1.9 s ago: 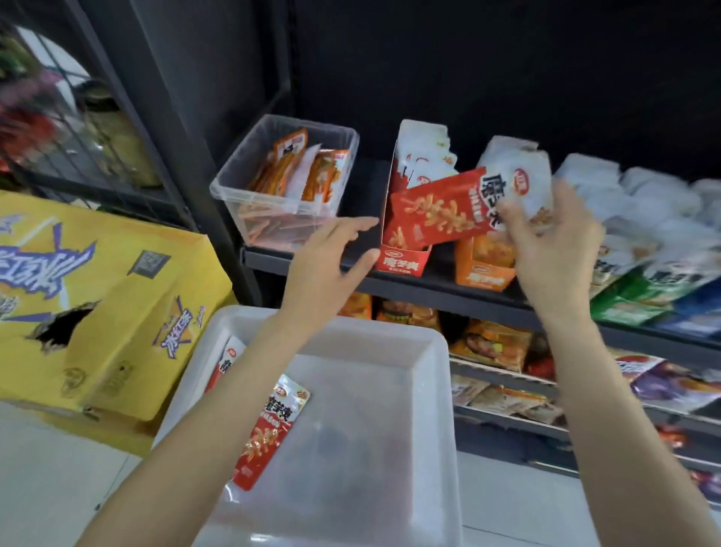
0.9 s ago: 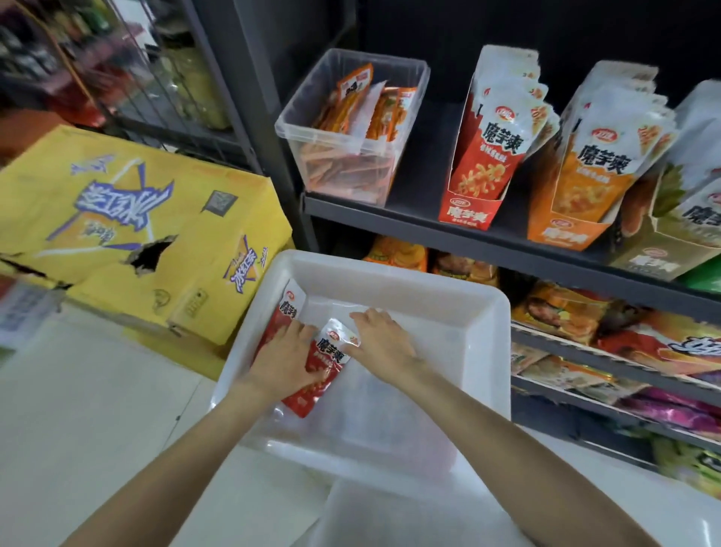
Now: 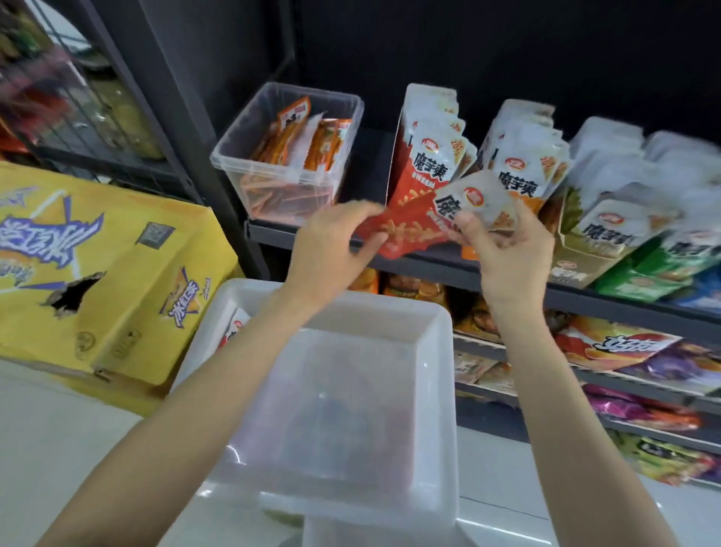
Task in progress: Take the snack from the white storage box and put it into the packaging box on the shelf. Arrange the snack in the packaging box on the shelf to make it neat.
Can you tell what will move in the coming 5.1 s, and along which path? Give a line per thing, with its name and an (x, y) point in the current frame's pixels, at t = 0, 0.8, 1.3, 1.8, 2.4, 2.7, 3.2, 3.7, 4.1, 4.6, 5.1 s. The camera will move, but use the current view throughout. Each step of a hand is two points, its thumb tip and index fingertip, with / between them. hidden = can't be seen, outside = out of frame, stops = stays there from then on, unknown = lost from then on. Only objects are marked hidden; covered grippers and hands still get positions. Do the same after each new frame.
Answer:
red and white snack packet: (437, 215) (426, 182) (426, 182) (426, 182) (426, 182) (426, 182) hidden hidden hidden hidden hidden
red and white snack packet: (232, 330) (232, 330) (234, 347) (267, 373) (315, 392) (363, 332) (441, 167) (419, 194) (420, 194) (416, 203) (420, 203)
red display box of snack packets: (419, 176) (419, 176) (419, 176) (419, 176) (419, 176) (419, 176) (419, 176) (419, 176) (413, 199) (412, 207) (414, 209)
left hand: (386, 235)/(380, 210) (360, 233)/(354, 208) (251, 410)/(239, 358) (269, 376)/(241, 338) (317, 383)/(320, 361) (368, 322)/(361, 301) (394, 217)/(388, 208) (390, 232)/(388, 219) (412, 119)/(389, 100) (435, 179)/(411, 105) (417, 214)/(436, 113)
right hand: (462, 205)/(471, 196) (425, 229)/(436, 213) (259, 346)/(255, 310) (277, 346)/(286, 323) (345, 354)/(350, 348) (380, 315)/(382, 305) (473, 144)/(482, 149) (432, 184)/(463, 136) (463, 135)/(486, 129) (434, 148)/(462, 105) (438, 115)/(437, 105)

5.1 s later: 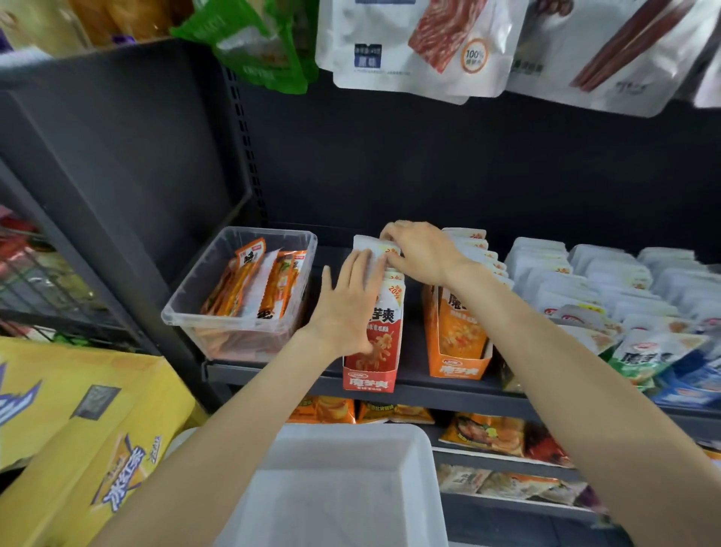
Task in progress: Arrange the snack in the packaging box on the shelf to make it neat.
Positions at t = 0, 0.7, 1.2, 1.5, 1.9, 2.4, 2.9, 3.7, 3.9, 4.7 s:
red and white snack packet: (380, 327) (376, 317) (376, 318) (377, 317) (375, 322) (377, 310) stops
left hand: (378, 337)/(381, 249) (389, 331)/(348, 247) (385, 304)/(367, 247) (376, 324)/(350, 242) (370, 334)/(345, 266) (381, 306)/(338, 255) (390, 257)/(360, 226) (368, 247)/(361, 220) (368, 246)/(363, 214) (375, 323)/(365, 253)
right hand: (384, 248)/(382, 237) (402, 239)/(401, 215) (381, 303)/(398, 257) (376, 301)/(389, 243) (375, 313)/(373, 263) (378, 295)/(410, 222) (364, 291)/(403, 240) (369, 281)/(395, 225) (367, 292)/(408, 235) (380, 332)/(403, 282)

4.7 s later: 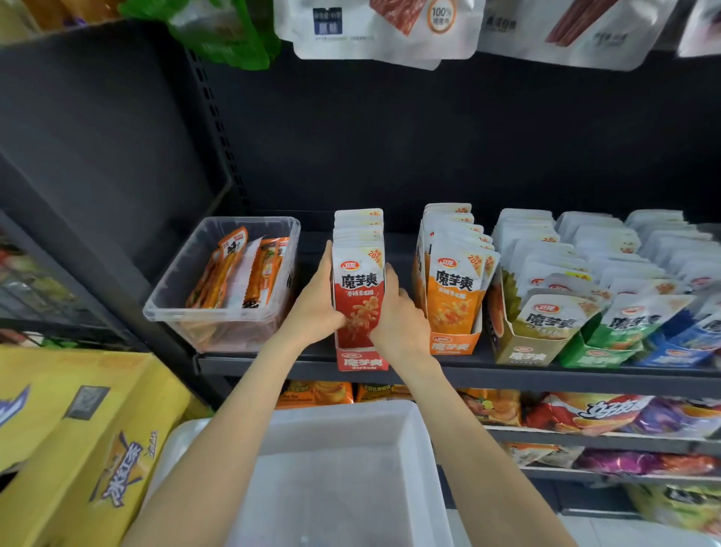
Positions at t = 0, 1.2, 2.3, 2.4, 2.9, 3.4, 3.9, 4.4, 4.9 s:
red and white snack packet: (359, 294) (353, 290) (337, 282) stops
red display box of snack packets: (360, 306) (352, 301) (335, 290) stops
orange display box of snack packets: (453, 290) (453, 290) (455, 291) (457, 291) (438, 311) (439, 310) (435, 304) stops
left hand: (362, 306)/(348, 235) (357, 286)/(328, 230) (445, 307)/(412, 256) (443, 308)/(415, 255) (441, 322)/(412, 255) (429, 330)/(407, 248) (435, 313)/(401, 242) (432, 317)/(397, 250) (429, 316)/(396, 259)
right hand: (369, 315)/(390, 262) (360, 297)/(383, 245) (459, 332)/(475, 293) (450, 332)/(477, 291) (430, 287)/(455, 240) (434, 261)/(432, 213) (442, 220)/(449, 206) (431, 283)/(432, 222) (426, 289)/(420, 239)

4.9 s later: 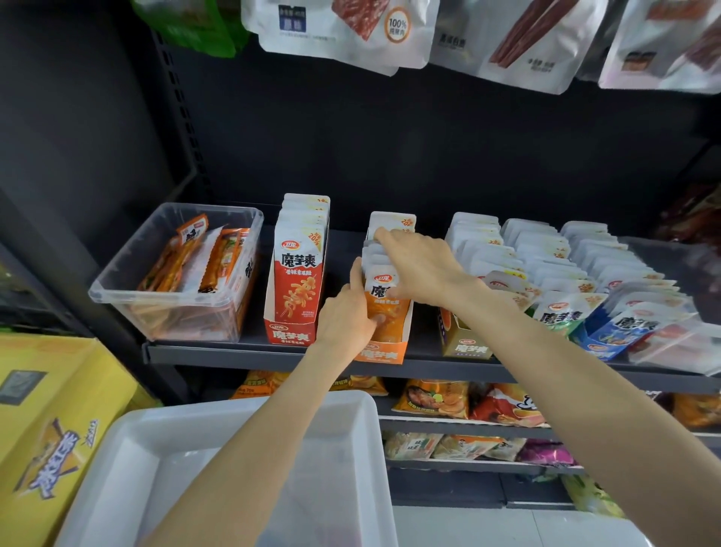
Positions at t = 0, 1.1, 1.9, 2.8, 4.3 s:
left hand: (384, 309)/(356, 254) (391, 256)/(364, 208) (389, 283)/(351, 228) (406, 215)/(399, 209) (386, 294)/(373, 247)
right hand: (383, 282)/(379, 235) (385, 280)/(432, 237) (390, 307)/(420, 262) (391, 273)/(416, 233) (384, 301)/(406, 270)

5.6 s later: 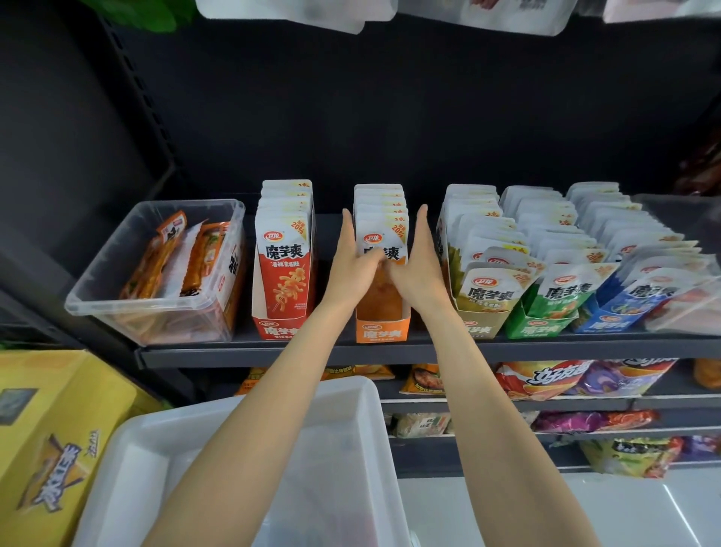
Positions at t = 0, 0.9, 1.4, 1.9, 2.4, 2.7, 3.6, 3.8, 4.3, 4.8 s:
orange display box of snack packets: (382, 275) (363, 269) (350, 265) (348, 264) (341, 263) stops
olive-gold display box of snack packets: (479, 273) (479, 273) (479, 273) (479, 273) (479, 273) (479, 273) (454, 287) (463, 284) (460, 278) (452, 287)
left hand: (381, 249)/(346, 209) (349, 336)/(348, 311) (323, 328)/(325, 309) (325, 319)/(324, 310) (441, 296)/(440, 257) (449, 287)/(434, 254) (419, 259)/(403, 252) (490, 238)/(424, 223) (483, 298)/(441, 235) (479, 313)/(444, 238)
right hand: (377, 250)/(425, 202) (364, 276)/(389, 234) (351, 272)/(372, 231) (346, 277)/(373, 235) (565, 328)/(556, 300) (523, 332)/(527, 295) (453, 320)/(490, 251) (456, 294)/(456, 235) (479, 215)/(455, 180) (440, 244)/(423, 210)

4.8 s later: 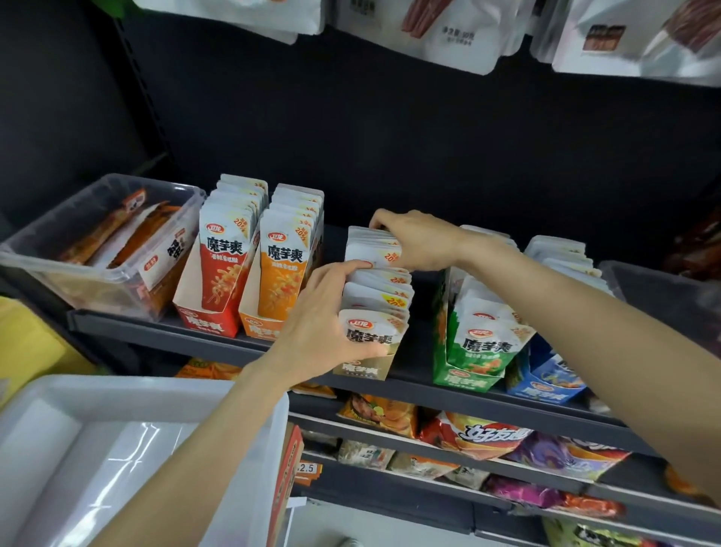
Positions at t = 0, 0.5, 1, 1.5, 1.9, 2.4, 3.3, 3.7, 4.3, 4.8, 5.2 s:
olive-gold display box of snack packets: (372, 315) (370, 311) (369, 306) (369, 304) (366, 304) (369, 297) (371, 302) (370, 302) (374, 305) (369, 296) (370, 299)
left hand: (387, 348)/(368, 262) (371, 271)/(336, 235) (350, 225)/(385, 231) (334, 237)/(337, 219) (362, 267)/(345, 235) (374, 229)/(363, 207) (343, 228)/(368, 227) (348, 219)/(342, 202) (363, 203)/(359, 212) (337, 232)/(334, 220) (371, 250)/(351, 224)
right hand: (373, 269)/(367, 232) (393, 252)/(379, 213) (403, 224)/(394, 235) (391, 264)/(422, 230) (358, 264)/(410, 227) (394, 231)/(419, 216) (400, 239)/(412, 225) (406, 231)/(422, 217) (385, 212)/(383, 221) (412, 220)/(432, 203) (404, 243)/(371, 240)

